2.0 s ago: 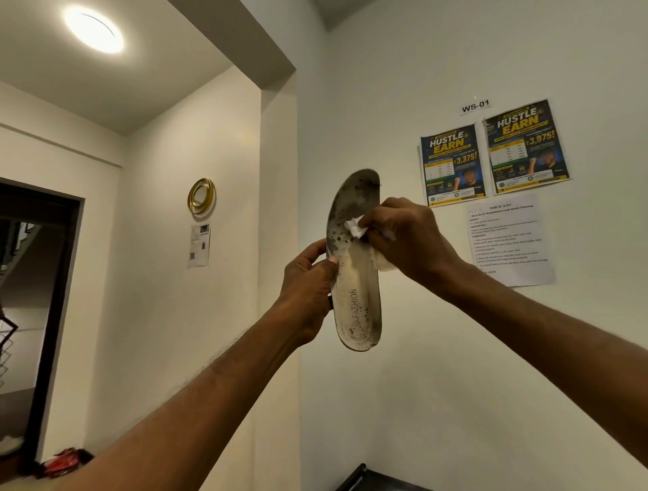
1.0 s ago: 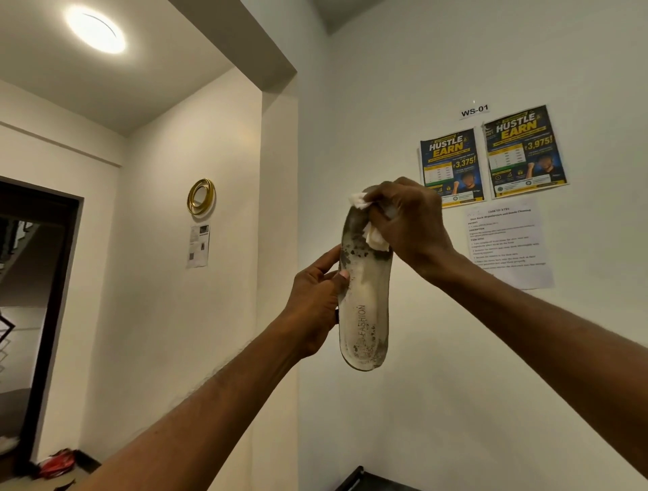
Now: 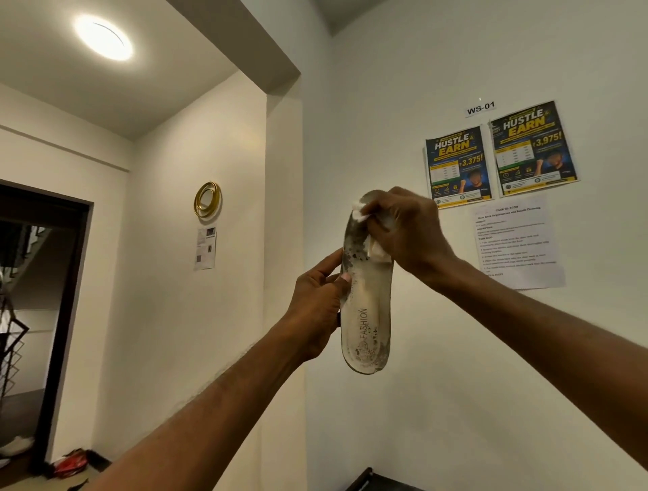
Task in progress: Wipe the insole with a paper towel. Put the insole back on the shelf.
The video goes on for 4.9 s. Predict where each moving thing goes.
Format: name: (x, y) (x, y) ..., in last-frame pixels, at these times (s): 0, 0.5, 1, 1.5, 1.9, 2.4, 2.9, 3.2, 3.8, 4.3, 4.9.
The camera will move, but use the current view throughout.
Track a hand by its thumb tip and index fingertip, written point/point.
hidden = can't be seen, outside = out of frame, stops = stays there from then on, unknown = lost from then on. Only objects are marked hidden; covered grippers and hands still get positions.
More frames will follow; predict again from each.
white insole with dark worn toe: (367, 282) (357, 274) (347, 255) (337, 256) (332, 258) (270, 338) (160, 488) outside outside outside outside
white paper towel: (369, 229) (346, 251) (340, 269) (333, 287) (357, 338) (293, 355) (184, 490) outside outside outside outside
left hand: (350, 276)/(353, 247) (339, 269)/(341, 239) (316, 249)/(330, 237) (322, 262)/(319, 244) (314, 256)/(312, 238) (258, 341)/(260, 323) outside/(156, 474) outside outside outside outside
right hand: (367, 222)/(366, 210) (342, 241)/(341, 229) (332, 258)/(330, 247) (334, 297)/(331, 287) (343, 334)/(340, 323) (284, 347)/(283, 339) (178, 479)/(176, 476) outside outside outside outside

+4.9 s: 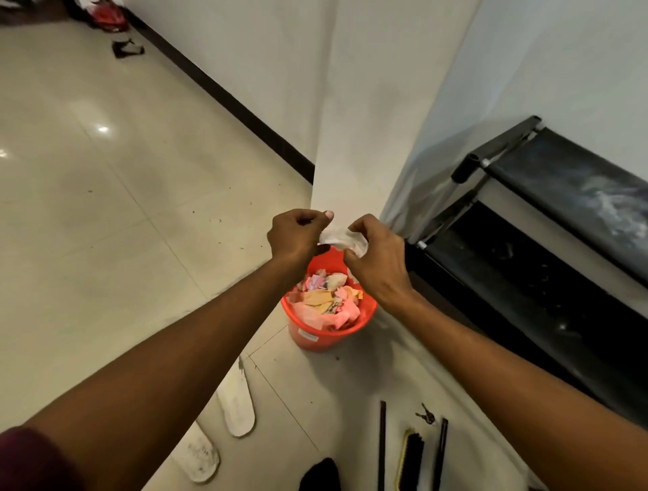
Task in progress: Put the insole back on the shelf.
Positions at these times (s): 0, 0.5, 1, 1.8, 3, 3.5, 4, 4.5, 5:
white insole with dark worn toe: (192, 447) (192, 447) (175, 423) (163, 339) outside (545, 380) (544, 308) (547, 306) (560, 300)
mostly white insole: (234, 395) (234, 395) (222, 381) (238, 318) outside (635, 476) (616, 370) (618, 370) (625, 364)
white paper towel: (341, 241) (332, 306) (332, 306) (332, 306) (332, 306) (332, 306) hidden hidden hidden
left hand: (330, 213)/(322, 217) (253, 267)/(251, 266) (168, 414)/(155, 421) (158, 386)/(149, 387) (581, 428)/(583, 406) (507, 412)/(507, 400) (540, 310)/(541, 307) (551, 303)/(533, 301) outside
right hand: (347, 250)/(352, 234) (308, 285)/(305, 282) (237, 381)/(237, 376) (262, 342)/(264, 338) outside outside (637, 400)/outside outside outside

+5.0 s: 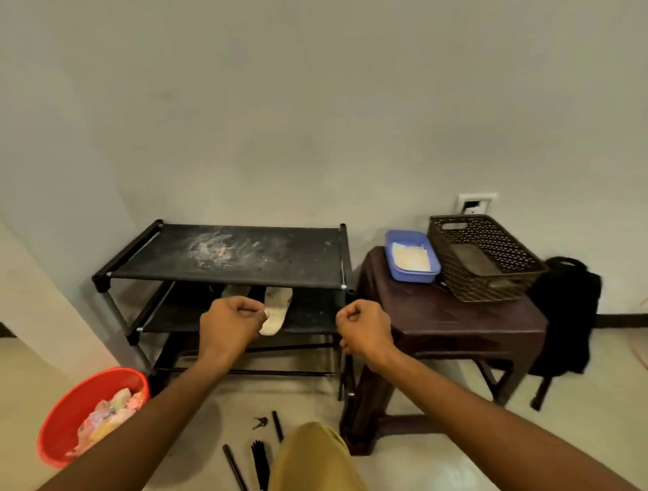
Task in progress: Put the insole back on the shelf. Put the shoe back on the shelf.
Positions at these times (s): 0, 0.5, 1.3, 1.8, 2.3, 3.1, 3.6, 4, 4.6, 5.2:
blue sneaker with orange heel: hidden outside outside outside (606, 472) (448, 96) (195, 182) (219, 251) (227, 252) (224, 248)
blue sneaker with orange heel: hidden outside outside outside outside outside (266, 171) (263, 240) (260, 231) (273, 243)
left hand: (268, 312)/(265, 311) (417, 360)/(421, 367) outside unknown
right hand: (343, 319)/(340, 324) (493, 377)/(491, 385) outside outside outside outside (256, 218)/(258, 192) (250, 257)/(251, 244) (217, 245)/(229, 222) (235, 361)/(240, 358)

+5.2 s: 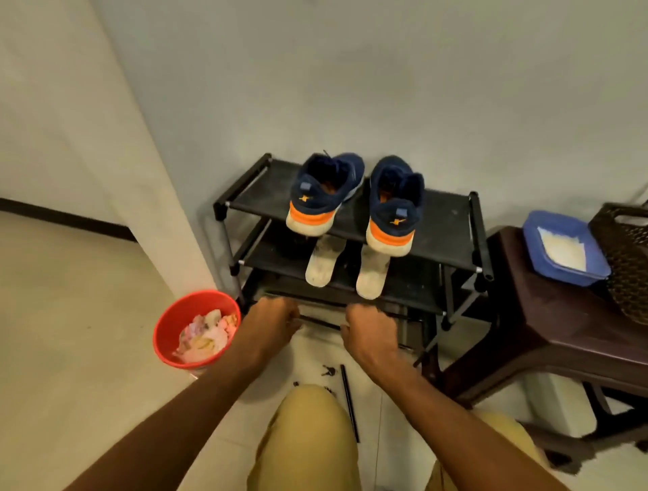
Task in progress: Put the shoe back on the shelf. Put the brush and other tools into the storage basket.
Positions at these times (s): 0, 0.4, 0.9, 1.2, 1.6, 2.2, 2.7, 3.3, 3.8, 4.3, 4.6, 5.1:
black rod: (297, 385) (297, 385) (302, 390) (298, 394) (290, 374) (406, 206) outside outside outside hidden hidden hidden
black rod: (349, 403) (349, 403) (351, 404) (349, 405) (325, 377) (381, 191) outside (647, 290) hidden hidden hidden hidden
left hand: (300, 322)/(296, 319) (304, 393)/(300, 388) (312, 413)/(314, 418) (304, 417)/(302, 419) (299, 397)/(294, 393) (385, 259)/(386, 241) outside outside outside (579, 195)/(572, 191) (434, 192)/(423, 187) (316, 312)/(312, 316)
right hand: (347, 322)/(351, 320) (350, 382)/(349, 380) (343, 409)/(350, 402) (348, 412)/(353, 407) (337, 391)/(338, 390) (401, 267)/(399, 253) outside outside outside outside (481, 186)/(483, 183) (348, 318)/(349, 317)

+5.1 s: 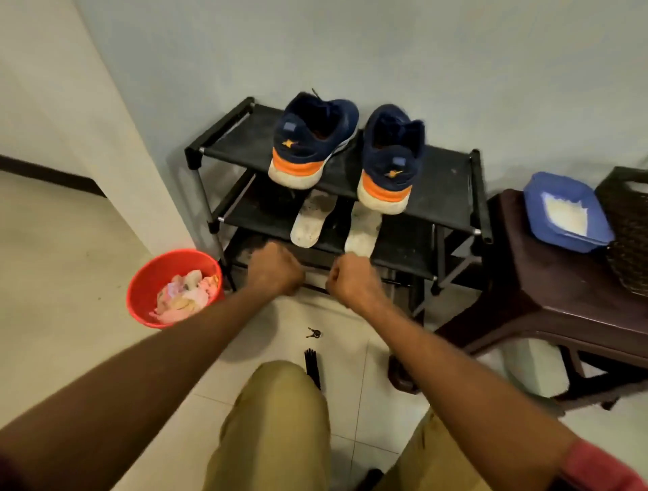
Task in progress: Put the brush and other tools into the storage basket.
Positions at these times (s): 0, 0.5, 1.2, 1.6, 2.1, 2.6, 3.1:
yellow brush with black bristles: (312, 368) (312, 367) (288, 336) (258, 234) outside outside outside
small bunch of keys: (314, 333) (314, 333) (300, 323) (301, 210) outside outside hidden
left hand: (301, 273)/(297, 277) (306, 346)/(302, 353) (299, 332)/(283, 329) (279, 233)/(256, 215) outside outside outside
right hand: (335, 280)/(336, 279) (315, 342)/(315, 334) (305, 328)/(300, 329) (301, 224)/(300, 229) outside outside outside

